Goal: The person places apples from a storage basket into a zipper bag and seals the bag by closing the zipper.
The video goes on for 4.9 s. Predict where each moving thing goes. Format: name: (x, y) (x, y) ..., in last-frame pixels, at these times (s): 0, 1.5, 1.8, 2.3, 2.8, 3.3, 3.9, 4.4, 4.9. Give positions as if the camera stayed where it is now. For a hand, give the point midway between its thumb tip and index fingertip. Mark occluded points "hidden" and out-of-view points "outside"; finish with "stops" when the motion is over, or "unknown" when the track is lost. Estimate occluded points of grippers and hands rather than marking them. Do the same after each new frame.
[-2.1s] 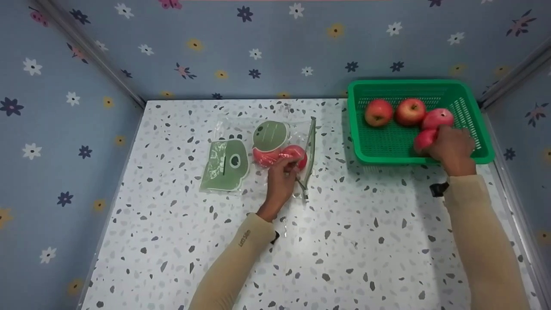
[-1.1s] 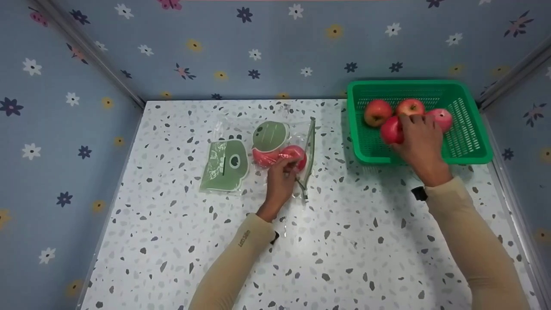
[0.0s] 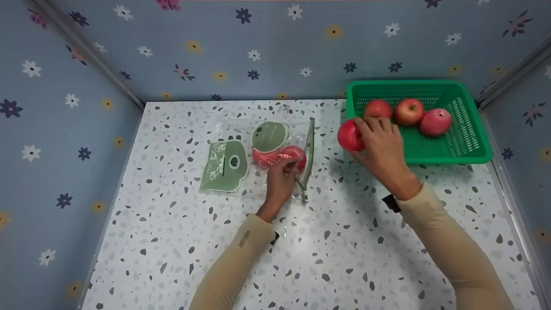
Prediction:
pinkish red apple: (351, 135) (314, 163) (314, 163) (311, 162) (307, 161) (305, 162) (303, 163) (298, 163) (296, 163)
right hand: (348, 131) (310, 159) (309, 158) (304, 158) (301, 157) (299, 160) (300, 160) (294, 161) (296, 164)

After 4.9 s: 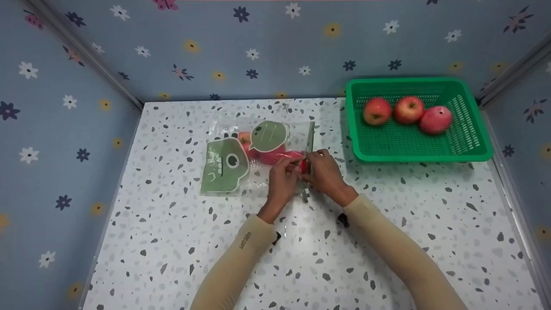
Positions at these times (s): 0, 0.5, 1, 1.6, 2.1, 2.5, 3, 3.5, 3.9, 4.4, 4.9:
right hand: (295, 163) (293, 161) (305, 152) (325, 140) (346, 127) (363, 117) (372, 109) (373, 106) (366, 108) (371, 119) (372, 116)

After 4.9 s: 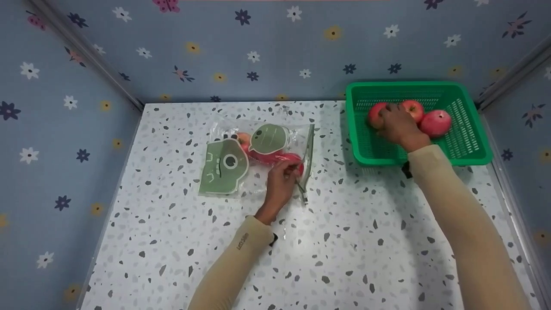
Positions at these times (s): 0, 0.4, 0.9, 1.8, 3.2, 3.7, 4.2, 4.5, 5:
red apple: (380, 116) (380, 118) (380, 126) (385, 138) (372, 128) (353, 133) (332, 146) (322, 156) (316, 162)
right hand: (372, 119) (372, 119) (374, 117) (380, 130) (366, 125) (347, 130) (325, 145) (317, 153) (310, 158)

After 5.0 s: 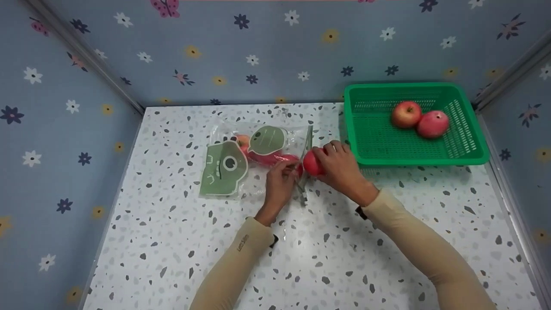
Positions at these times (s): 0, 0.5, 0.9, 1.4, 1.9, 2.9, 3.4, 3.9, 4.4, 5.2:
red apple: (315, 163) (311, 164) (309, 164) (305, 162) (299, 157) (293, 161) (289, 158) (288, 156) stops
right hand: (308, 159) (305, 161) (302, 161) (299, 157) (296, 153) (291, 157) (291, 153) (292, 152) (294, 151) (339, 132)

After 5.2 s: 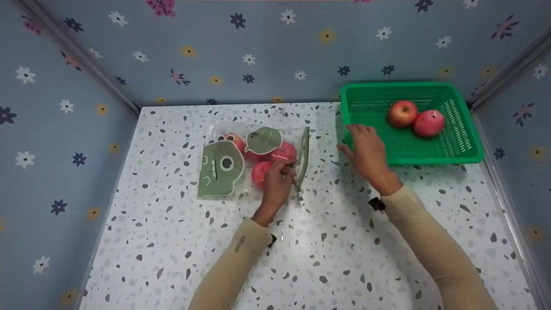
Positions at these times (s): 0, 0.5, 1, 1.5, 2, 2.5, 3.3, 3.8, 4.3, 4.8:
red-yellow apple: (402, 114) (402, 114) (402, 114) (402, 114) (402, 114) (402, 114) (400, 114) (399, 114) (395, 124) (392, 130)
right hand: (335, 132) (368, 120) (386, 115) (399, 115) (403, 111) (401, 108) (392, 111) (393, 113) (391, 121) (386, 125)

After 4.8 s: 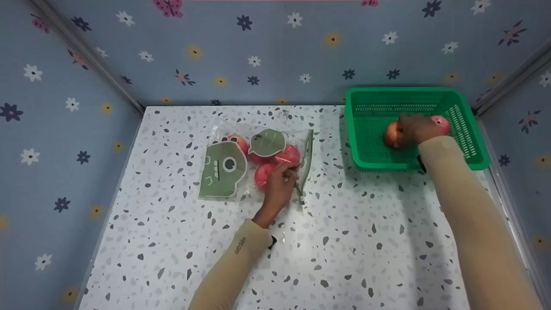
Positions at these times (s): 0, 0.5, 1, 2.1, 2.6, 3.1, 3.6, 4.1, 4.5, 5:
red-yellow apple: (397, 134) (396, 135) (388, 131) (364, 138) (352, 142) (332, 153) (318, 164) (311, 163) (306, 163) (299, 168)
right hand: (390, 130) (389, 129) (382, 128) (360, 134) (347, 140) (328, 151) (313, 161) (303, 160) (299, 159) (291, 164)

